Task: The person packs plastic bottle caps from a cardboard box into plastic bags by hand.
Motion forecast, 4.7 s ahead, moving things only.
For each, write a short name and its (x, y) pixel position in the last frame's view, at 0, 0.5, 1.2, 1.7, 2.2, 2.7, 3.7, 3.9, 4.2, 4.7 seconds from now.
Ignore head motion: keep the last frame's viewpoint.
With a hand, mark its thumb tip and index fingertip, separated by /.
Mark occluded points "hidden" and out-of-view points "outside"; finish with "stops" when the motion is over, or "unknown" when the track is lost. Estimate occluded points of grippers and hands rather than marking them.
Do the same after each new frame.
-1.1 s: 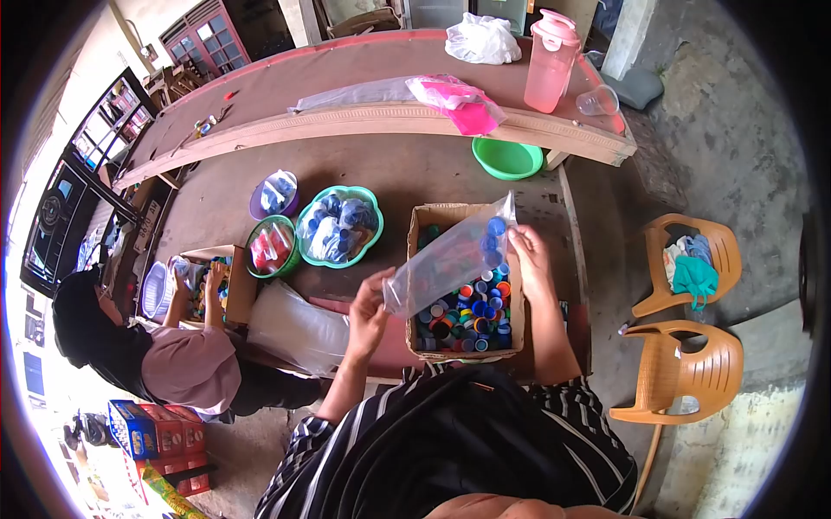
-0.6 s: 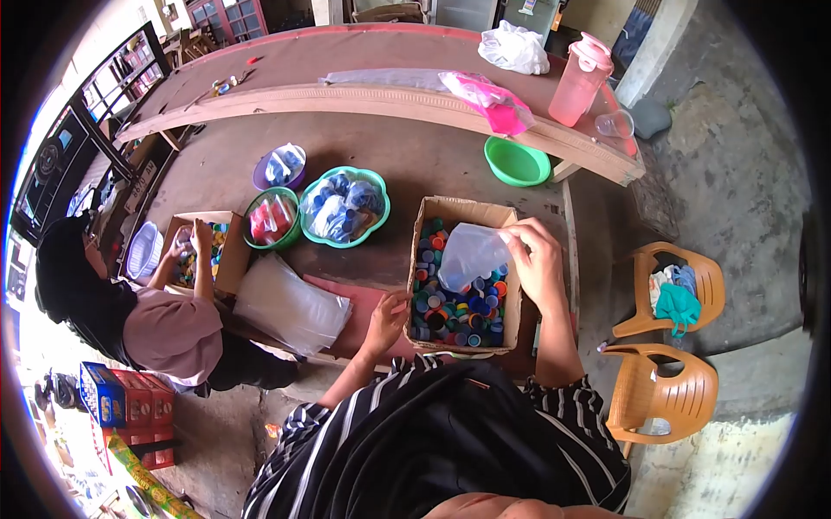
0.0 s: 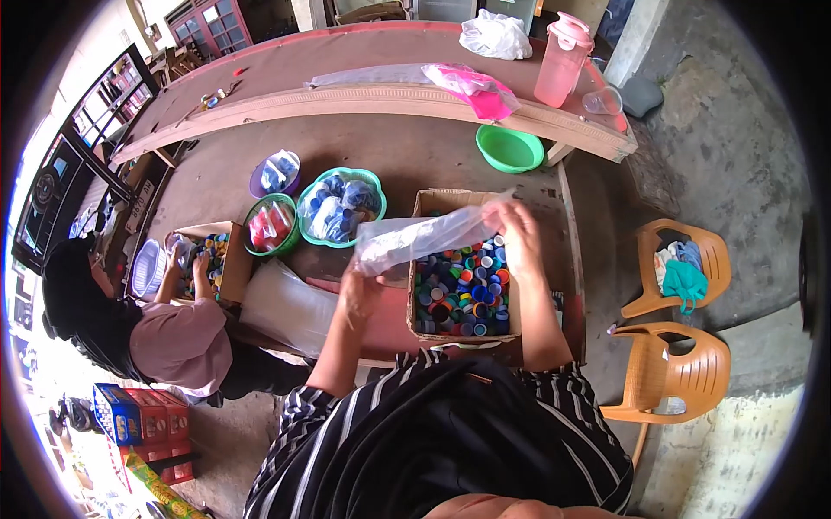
clear plastic bag: (426, 237) (326, 267) (382, 281) (418, 304) (427, 316) (392, 302) stops
handful of blue bottle caps: hidden hidden (443, 266) (471, 271) (480, 257) (480, 268) stops
left hand: (364, 255)/(371, 242) (309, 267)/(310, 255) (369, 267)/(377, 257) (410, 296)/(415, 266) (425, 314)/(438, 276) (452, 308)/(450, 283) (472, 279)/(468, 266) (476, 277)/(475, 256) (481, 277)/(481, 256) (471, 273)/(472, 250)
right hand: (502, 208)/(492, 205) (439, 270)/(437, 257) (437, 277)/(432, 266) (474, 262)/(461, 262) (471, 266)/(469, 250) (493, 255)/(477, 256) (488, 250)/(470, 251) (491, 250)/(472, 253) (499, 249)/(477, 250) (485, 255)/(467, 254)

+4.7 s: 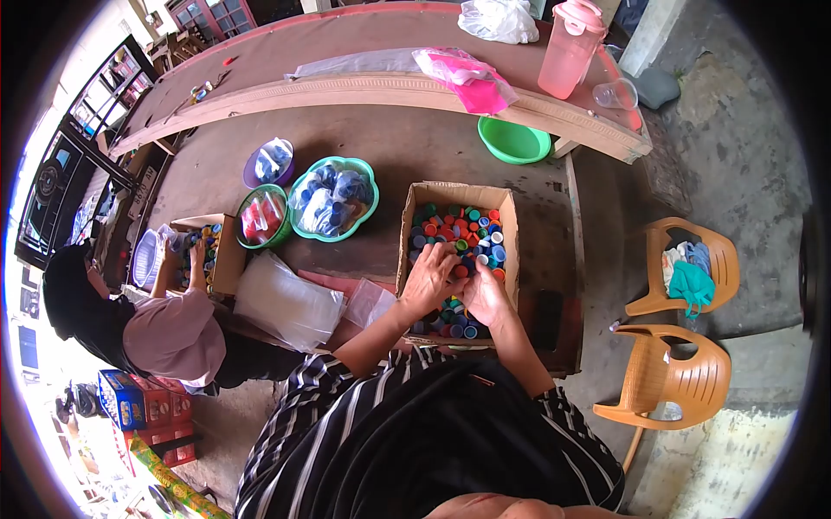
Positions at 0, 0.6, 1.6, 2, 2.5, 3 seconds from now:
left hand: (460, 278)/(461, 254) (454, 288)/(461, 267) (471, 279)/(479, 261) (471, 264)/(473, 265) (465, 272)/(464, 273) (460, 261)/(461, 261)
right hand: (476, 258)/(458, 256) (461, 279)/(462, 271) (474, 277)/(472, 272) (469, 276)/(473, 269) (481, 270)/(482, 266) (453, 285)/(462, 263)

